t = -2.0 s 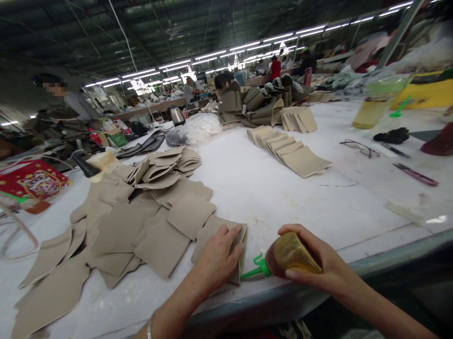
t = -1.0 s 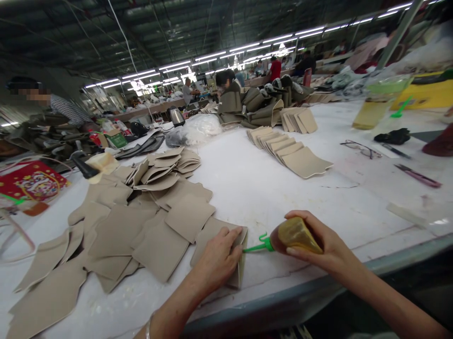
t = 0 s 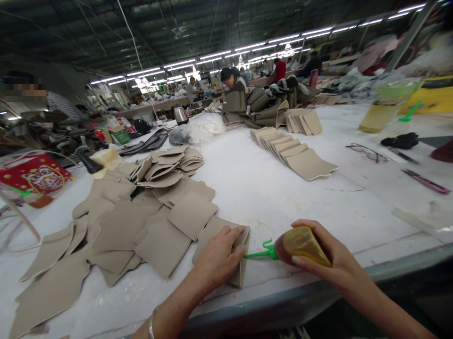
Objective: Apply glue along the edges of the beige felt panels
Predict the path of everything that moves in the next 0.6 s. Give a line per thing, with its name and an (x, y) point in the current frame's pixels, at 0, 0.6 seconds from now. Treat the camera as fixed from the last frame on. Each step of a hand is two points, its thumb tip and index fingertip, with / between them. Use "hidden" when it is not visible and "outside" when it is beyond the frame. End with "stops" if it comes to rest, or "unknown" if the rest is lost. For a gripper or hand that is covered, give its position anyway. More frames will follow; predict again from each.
glue bottle with green nozzle: (298, 248) (294, 257)
right hand: (293, 251)/(295, 226) (292, 264)/(292, 236)

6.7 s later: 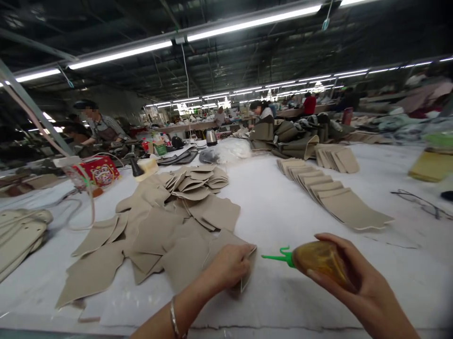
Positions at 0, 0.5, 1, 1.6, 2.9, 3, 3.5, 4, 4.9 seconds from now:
glue bottle with green nozzle: (316, 261) (293, 254) (297, 254) (297, 260) (297, 287) (298, 281) (300, 276) (300, 274) (302, 272)
right hand: (312, 262)/(318, 238) (283, 256)/(288, 234) (286, 256)/(293, 235) (288, 260)/(293, 238) (291, 285)/(294, 260) (292, 287)/(294, 261) (295, 279)/(298, 255) (295, 271)/(299, 249) (296, 270)/(301, 251)

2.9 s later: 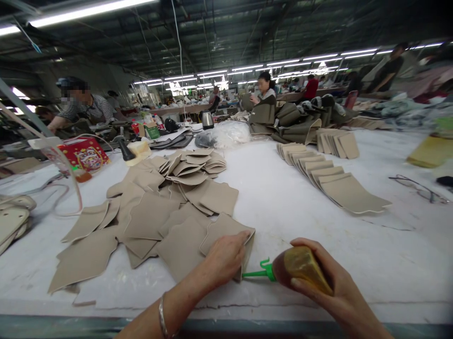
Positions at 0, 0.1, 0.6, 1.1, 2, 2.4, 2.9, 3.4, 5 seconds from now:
glue bottle with green nozzle: (299, 269) (300, 263) (301, 259) (301, 256) (303, 254) (300, 268) (303, 265) outside hidden
left hand: (244, 245)/(253, 234) (244, 245)/(253, 235) (244, 246)/(253, 235) (244, 245)/(254, 235) (245, 244)/(252, 234) (244, 244)/(252, 234) (244, 246)/(252, 234) (217, 232)/(216, 226) unknown
right hand: (294, 268)/(296, 243) (294, 270)/(295, 245) (296, 262)/(300, 239) (297, 254)/(301, 232) (298, 253)/(303, 234) (296, 260)/(300, 242) (300, 262)/(301, 244) outside/(440, 251) unknown

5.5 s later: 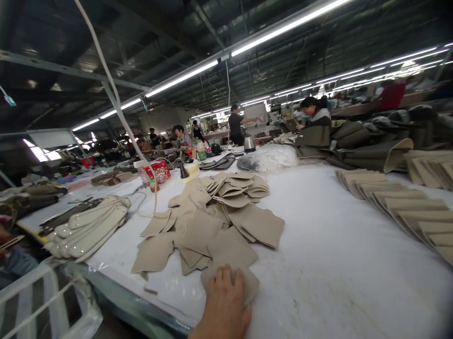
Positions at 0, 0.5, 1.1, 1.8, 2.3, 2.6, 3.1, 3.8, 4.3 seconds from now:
glue bottle with green nozzle: hidden outside outside outside (375, 321) (375, 320) (378, 316) (385, 322) outside
beige felt panel: (228, 282) (263, 297) (282, 304) (274, 293) (264, 281) (263, 278) (263, 279) (268, 281) (266, 283)
left hand: (245, 304)/(240, 272) (300, 323)/(304, 316) outside/(296, 323) (284, 291)/(296, 293) (288, 292)/(298, 280) (290, 290)/(305, 293) (289, 290)/(306, 296) (291, 292)/(308, 293) (290, 292)/(305, 284)

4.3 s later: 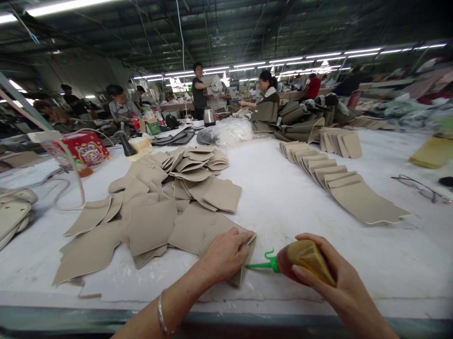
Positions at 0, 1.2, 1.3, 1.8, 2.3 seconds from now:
glue bottle with green nozzle: (302, 263) (301, 279) (305, 273) (304, 265) (305, 256)
right hand: (296, 257)/(301, 237) (298, 278)/(299, 251) (299, 274)/(302, 248) (297, 269)/(302, 246) (299, 256)/(304, 235)

